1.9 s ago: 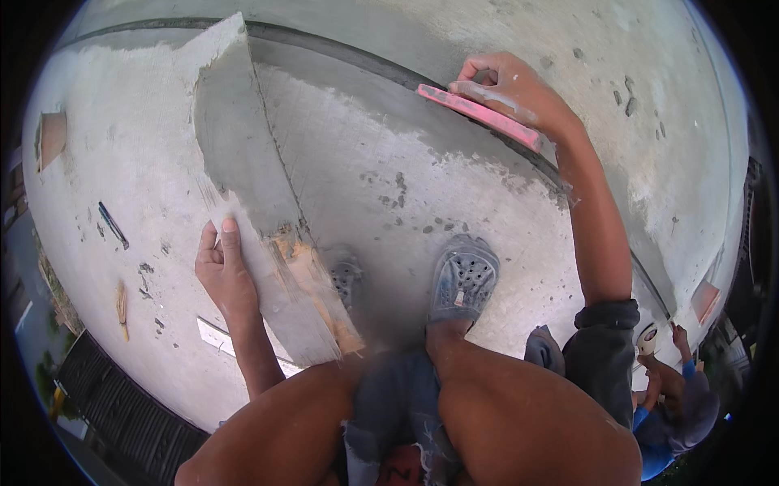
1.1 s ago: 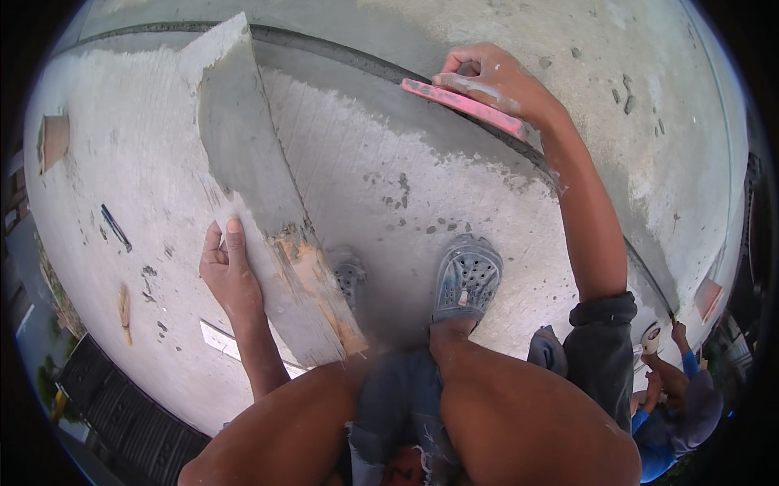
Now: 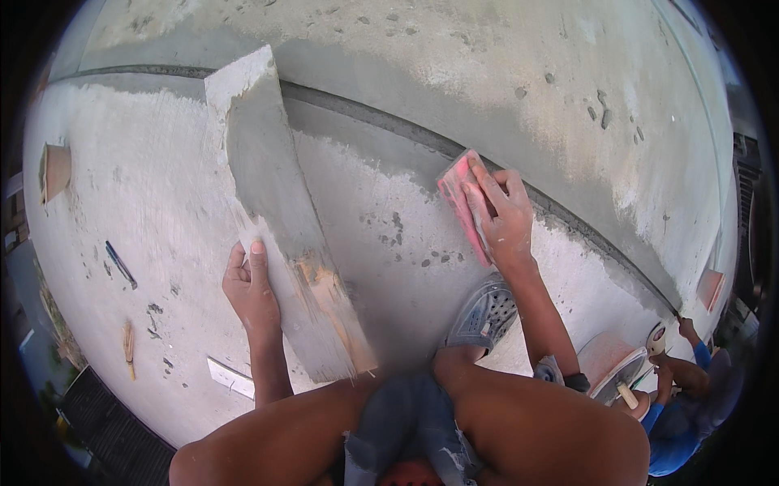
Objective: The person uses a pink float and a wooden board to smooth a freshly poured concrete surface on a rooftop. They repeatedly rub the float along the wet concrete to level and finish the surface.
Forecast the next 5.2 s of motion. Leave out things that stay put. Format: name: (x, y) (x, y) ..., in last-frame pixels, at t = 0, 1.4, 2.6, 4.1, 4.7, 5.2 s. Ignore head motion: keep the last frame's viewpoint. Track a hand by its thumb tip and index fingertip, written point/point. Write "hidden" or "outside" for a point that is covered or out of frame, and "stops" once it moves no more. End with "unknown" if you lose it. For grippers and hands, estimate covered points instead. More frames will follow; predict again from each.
pink hand float: (472, 207) (411, 193) (476, 211) (439, 230) (468, 228) (406, 201)
wooden board with mortar: (278, 219) (270, 227) (284, 204) (345, 192) (265, 227) (260, 237)
left hand: (251, 244)/(248, 240) (246, 256)/(249, 248) (256, 238)/(261, 227) (321, 240)/(315, 220) (244, 261)/(242, 251) (242, 270)/(245, 264)
right hand: (465, 191)/(467, 164) (396, 181)/(393, 161) (464, 201)/(462, 179) (421, 200)/(410, 174) (464, 200)/(447, 192) (392, 196)/(390, 173)

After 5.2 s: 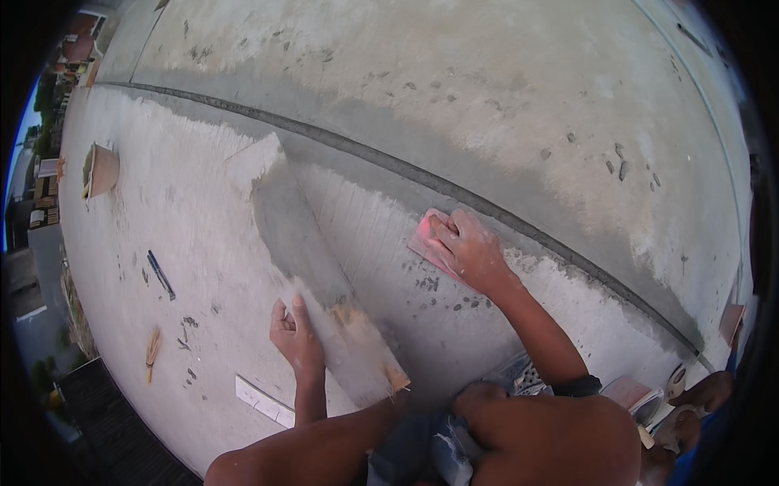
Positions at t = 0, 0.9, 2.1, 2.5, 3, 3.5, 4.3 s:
pink hand float: (446, 250) (454, 270) (412, 242) (419, 229) (430, 175) (412, 172) (432, 188)
wooden board with mortar: (312, 270) (308, 271) (310, 273) (318, 263) (309, 268) (296, 275) (290, 280)
left hand: (293, 297)/(294, 292) (294, 300)/(294, 295) (294, 300)/(294, 295) (296, 290)/(297, 284) (288, 299)/(281, 291) (281, 305)/(269, 300) (275, 307)/(264, 302)
right hand: (434, 245)/(433, 224) (440, 257)/(438, 237) (393, 224)/(394, 206) (397, 219)/(401, 201) (407, 160)/(420, 168) (388, 156)/(405, 153) (411, 171)/(427, 166)

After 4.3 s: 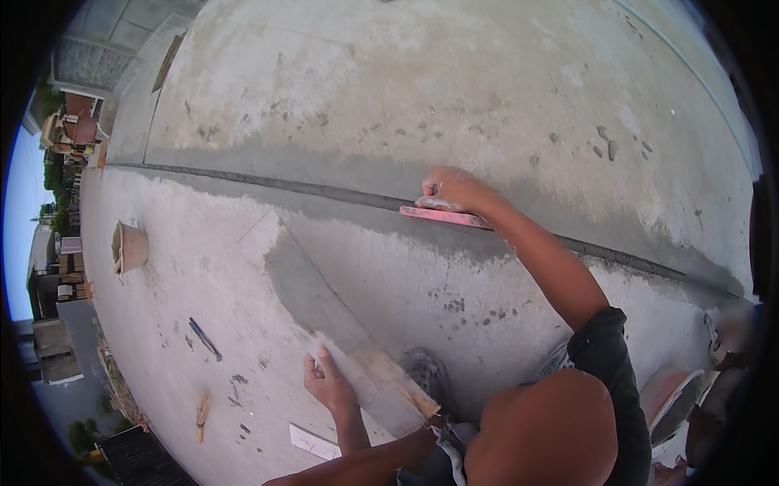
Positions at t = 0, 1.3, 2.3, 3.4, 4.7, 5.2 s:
pink hand float: (446, 217) (598, 258) (486, 214) (506, 221) (517, 260) (481, 293)
wooden board with mortar: (331, 323) (358, 284) (351, 309) (358, 303) (366, 292) (357, 299)
left hand: (320, 348)/(310, 347) (347, 321)/(347, 313) (335, 336)/(338, 329) (344, 331)/(343, 324) (350, 323)/(351, 317) (344, 329)/(345, 323)
right hand: (423, 206)/(437, 198) (576, 231)/(573, 226) (460, 201)/(484, 197) (480, 212)/(499, 201) (510, 252)/(515, 232) (470, 285)/(473, 267)

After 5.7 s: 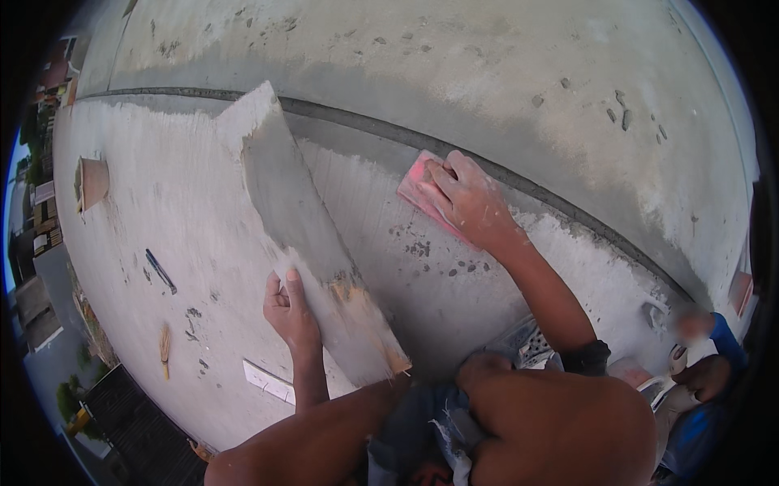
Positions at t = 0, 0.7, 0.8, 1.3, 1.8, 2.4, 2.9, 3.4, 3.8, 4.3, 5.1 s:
pink hand float: (439, 199) (401, 188) (394, 209) (386, 203) (395, 178) (428, 224) (472, 175) (453, 149) (403, 124) (398, 129) (441, 147)
wooden board with mortar: (304, 231) (292, 244) (290, 238) (286, 240) (284, 243) (285, 237) (291, 234) (284, 244) (289, 243) (289, 244) (295, 240)
left hand: (289, 270)/(290, 261) (282, 278)/(284, 270) (277, 273)/(280, 264) (274, 274)/(277, 265) (271, 278)/(275, 270) (271, 272)/(273, 263) (275, 271)/(276, 263) (270, 278)/(275, 270) (273, 278)/(274, 270) (272, 277)/(272, 271) (279, 276)/(279, 269)
right hand: (421, 201)/(426, 181) (386, 189)/(394, 173) (378, 193)/(384, 178) (371, 201)/(375, 178) (373, 174)/(384, 158) (411, 233)/(417, 212) (442, 140)/(437, 150) (454, 126)/(441, 116) (405, 128)/(391, 100) (404, 130)/(390, 108) (453, 149)/(436, 132)

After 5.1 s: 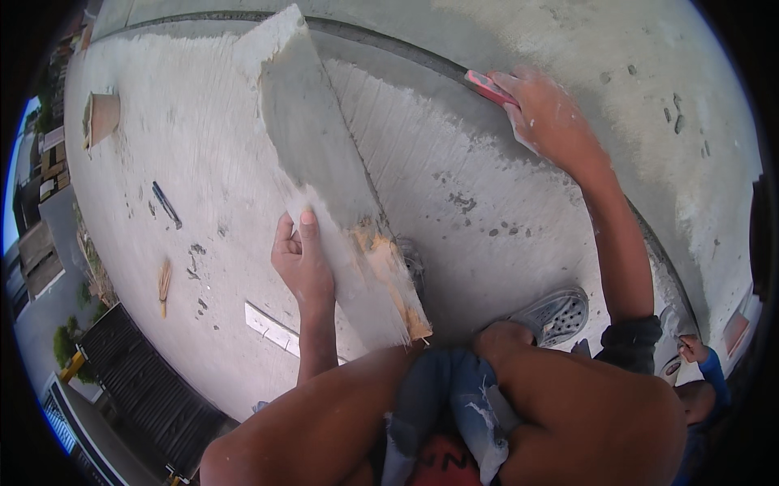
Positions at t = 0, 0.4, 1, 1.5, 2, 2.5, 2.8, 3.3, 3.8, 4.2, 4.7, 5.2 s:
pink hand float: (504, 97) (553, 131) (460, 68) (458, 59) (456, 67) (468, 74) (475, 79) (515, 103) (547, 130) (554, 129) (540, 119) (594, 168)
left hand: (304, 211)/(302, 203) (303, 209)/(305, 199) (302, 216)/(299, 210) (291, 217)/(292, 210) (294, 216)/(294, 208) (296, 215)/(299, 205) (297, 214)/(300, 204) (303, 208)/(307, 199) (315, 203)/(316, 193) stops
right hand: (518, 101)/(501, 81) (560, 138)/(548, 108) (467, 72)/(455, 48) (462, 57)/(448, 31) (460, 69)/(443, 44) (475, 77)/(458, 52) (491, 81)/(469, 63) (524, 110)/(507, 81) (554, 133)/(541, 107) (566, 133)/(549, 110) (549, 125)/(535, 98) (601, 173)/(590, 143)

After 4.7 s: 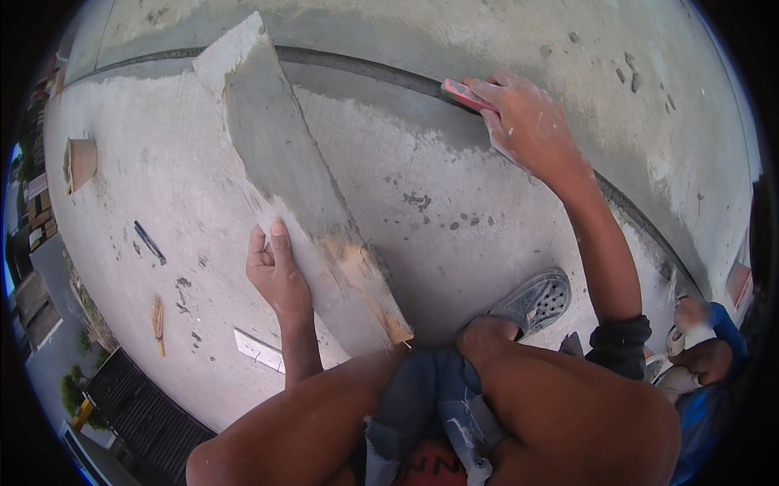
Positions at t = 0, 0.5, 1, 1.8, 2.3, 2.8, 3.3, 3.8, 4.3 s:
pink hand float: (483, 106) (548, 144) (466, 98) (530, 132) (603, 177) (598, 180) (540, 146) (502, 237) (503, 198)
left hand: (275, 223)/(280, 213) (270, 225)/(276, 216) (276, 226)/(278, 215) (268, 222)/(271, 212) (268, 215)/(271, 207) (271, 215)/(273, 206) (274, 221)/(274, 213) (258, 223)/(262, 216) (261, 223)/(265, 217)
right hand: (493, 109)/(475, 86) (556, 147)/(540, 119) (478, 100)/(457, 82) (538, 139)/(521, 113) (607, 184)/(598, 155) (602, 188)/(593, 162) (551, 161)/(543, 120) (537, 202)/(494, 188) (495, 193)/(500, 161)

